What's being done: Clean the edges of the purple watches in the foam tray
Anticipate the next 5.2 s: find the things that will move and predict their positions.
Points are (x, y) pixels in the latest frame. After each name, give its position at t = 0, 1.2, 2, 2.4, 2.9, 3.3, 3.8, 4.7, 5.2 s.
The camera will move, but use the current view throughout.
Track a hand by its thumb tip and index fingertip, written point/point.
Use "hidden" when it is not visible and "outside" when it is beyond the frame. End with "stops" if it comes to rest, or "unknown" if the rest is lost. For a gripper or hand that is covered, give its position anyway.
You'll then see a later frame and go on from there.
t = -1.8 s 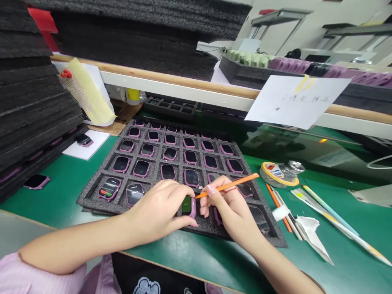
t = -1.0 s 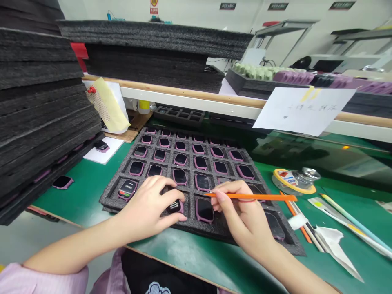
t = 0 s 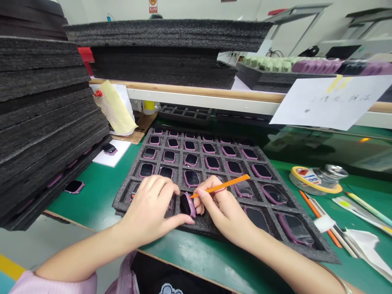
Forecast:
orange cleaning stick: (220, 186) (180, 174) (156, 168) (155, 175) (158, 179) (154, 173) (158, 174) (351, 202) (387, 192)
purple watch: (187, 205) hidden hidden hidden hidden hidden hidden (197, 206) (197, 206)
left hand: (191, 217)/(177, 195) (164, 213)/(159, 189) (134, 200)/(137, 192) (135, 203)/(135, 195) (136, 204)/(129, 186) (140, 202)/(134, 184) (140, 199)/(136, 185) (168, 202)/(167, 190) (166, 198)/(170, 192)
right hand: (198, 186)/(199, 196) (160, 181)/(166, 188) (139, 173)/(145, 175) (138, 184)/(141, 184) (140, 186)/(141, 189) (143, 184)/(143, 188) (146, 181)/(148, 186) (321, 199)/(332, 202) unknown

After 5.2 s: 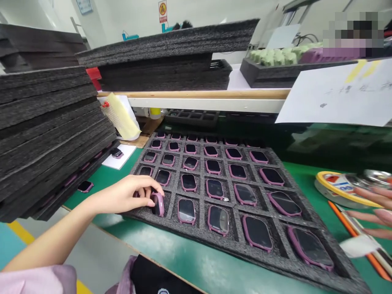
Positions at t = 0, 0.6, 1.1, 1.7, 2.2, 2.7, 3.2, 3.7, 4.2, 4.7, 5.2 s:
orange cleaning stick: outside outside outside (253, 235) (236, 240) (232, 238) (231, 241) (234, 242) (246, 240) (247, 243) (239, 248)
purple watch: (187, 211) (186, 207) (198, 208) (199, 210) (197, 211) stops
purple watch: (158, 204) hidden hidden (158, 193) stops
left hand: (156, 200)/(163, 195) (191, 214)/(188, 207) (203, 220)/(208, 199) (205, 226)/(208, 201) (203, 228)/(207, 206) (202, 227)/(207, 207) (199, 222)/(207, 207) stops

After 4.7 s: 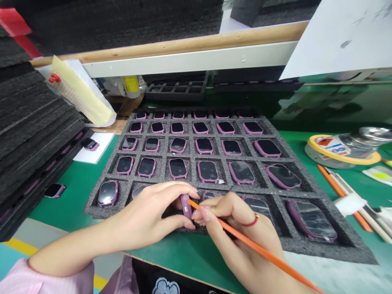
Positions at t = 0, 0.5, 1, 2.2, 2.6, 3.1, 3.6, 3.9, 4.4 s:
orange cleaning stick: (254, 246) (243, 252) (233, 255) (245, 251) (238, 252) (233, 255) outside hidden hidden
small white wipe: (350, 204) (350, 204) (350, 204) (350, 204) (350, 204) (350, 204) (354, 203) (356, 202) (391, 153)
left hand: (191, 221)/(198, 200) (190, 219)/(197, 199) (191, 218)/(197, 198) (196, 222)/(199, 190) (196, 221)/(199, 194) (196, 221)/(199, 195) (194, 220)/(203, 194) (192, 216)/(200, 191) (191, 214)/(197, 186)
right hand: (201, 211)/(205, 224) (201, 215)/(206, 227) (201, 215)/(204, 233) (207, 219)/(209, 226) (206, 220)/(208, 231) (206, 220)/(205, 234) (391, 200)/(355, 215) (341, 205)/(349, 224) (380, 157)/(385, 152)

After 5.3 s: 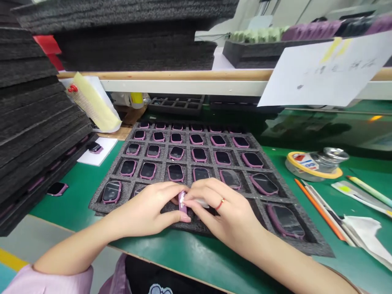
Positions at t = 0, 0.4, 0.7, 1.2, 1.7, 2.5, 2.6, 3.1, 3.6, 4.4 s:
small white wipe: (193, 200) (194, 194) (195, 194) (208, 190) (201, 206) (199, 194) (197, 196) (181, 200) (324, 177) (359, 184)
left hand: (192, 218)/(192, 201) (191, 219)/(191, 207) (191, 217)/(192, 205) (192, 220)/(193, 197) (191, 216)/(191, 205) (190, 219)/(191, 199) (190, 218)/(191, 201) (189, 216)/(192, 198) (189, 215)/(193, 188) (190, 218)/(193, 189)
right hand: (190, 199)/(187, 201) (189, 195)/(186, 198) (191, 194)/(188, 198) (198, 185)/(200, 181) (187, 200)/(193, 209) (193, 190)/(193, 192) (190, 195)/(188, 199) (186, 200)/(181, 207) (307, 170)/(307, 169) (340, 188)/(351, 184)

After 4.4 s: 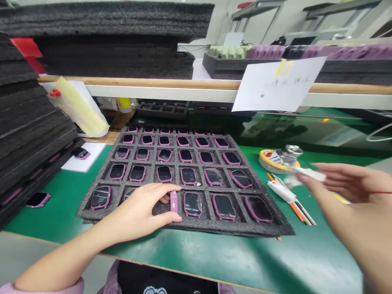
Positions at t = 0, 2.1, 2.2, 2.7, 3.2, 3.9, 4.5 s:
bunch of purple watches: hidden hidden hidden (193, 187) (182, 176) (193, 177) (194, 180)
left hand: (179, 216)/(181, 189) (212, 212)/(193, 196) (214, 215)/(194, 197) (222, 205)/(200, 190) (177, 143)/(193, 164) (183, 158)/(191, 155) (209, 193)/(208, 173)
right hand: (295, 178)/(303, 174) (266, 208)/(243, 192) (251, 210)/(230, 189) (235, 210)/(214, 194) (193, 181)/(178, 153) (176, 188)/(181, 146) (179, 193)/(187, 143)

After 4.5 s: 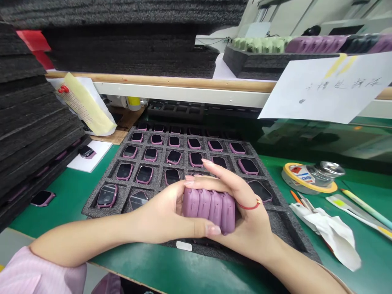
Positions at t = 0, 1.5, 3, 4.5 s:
bunch of purple watches: (209, 209) (201, 207) (204, 218) (207, 210)
left hand: (229, 231)/(227, 201) (230, 232)/(221, 210) (211, 224)/(223, 203) (206, 204)/(222, 181)
right hand: (188, 218)/(205, 163) (185, 214)/(196, 168) (219, 212)/(185, 177) (185, 212)/(209, 156)

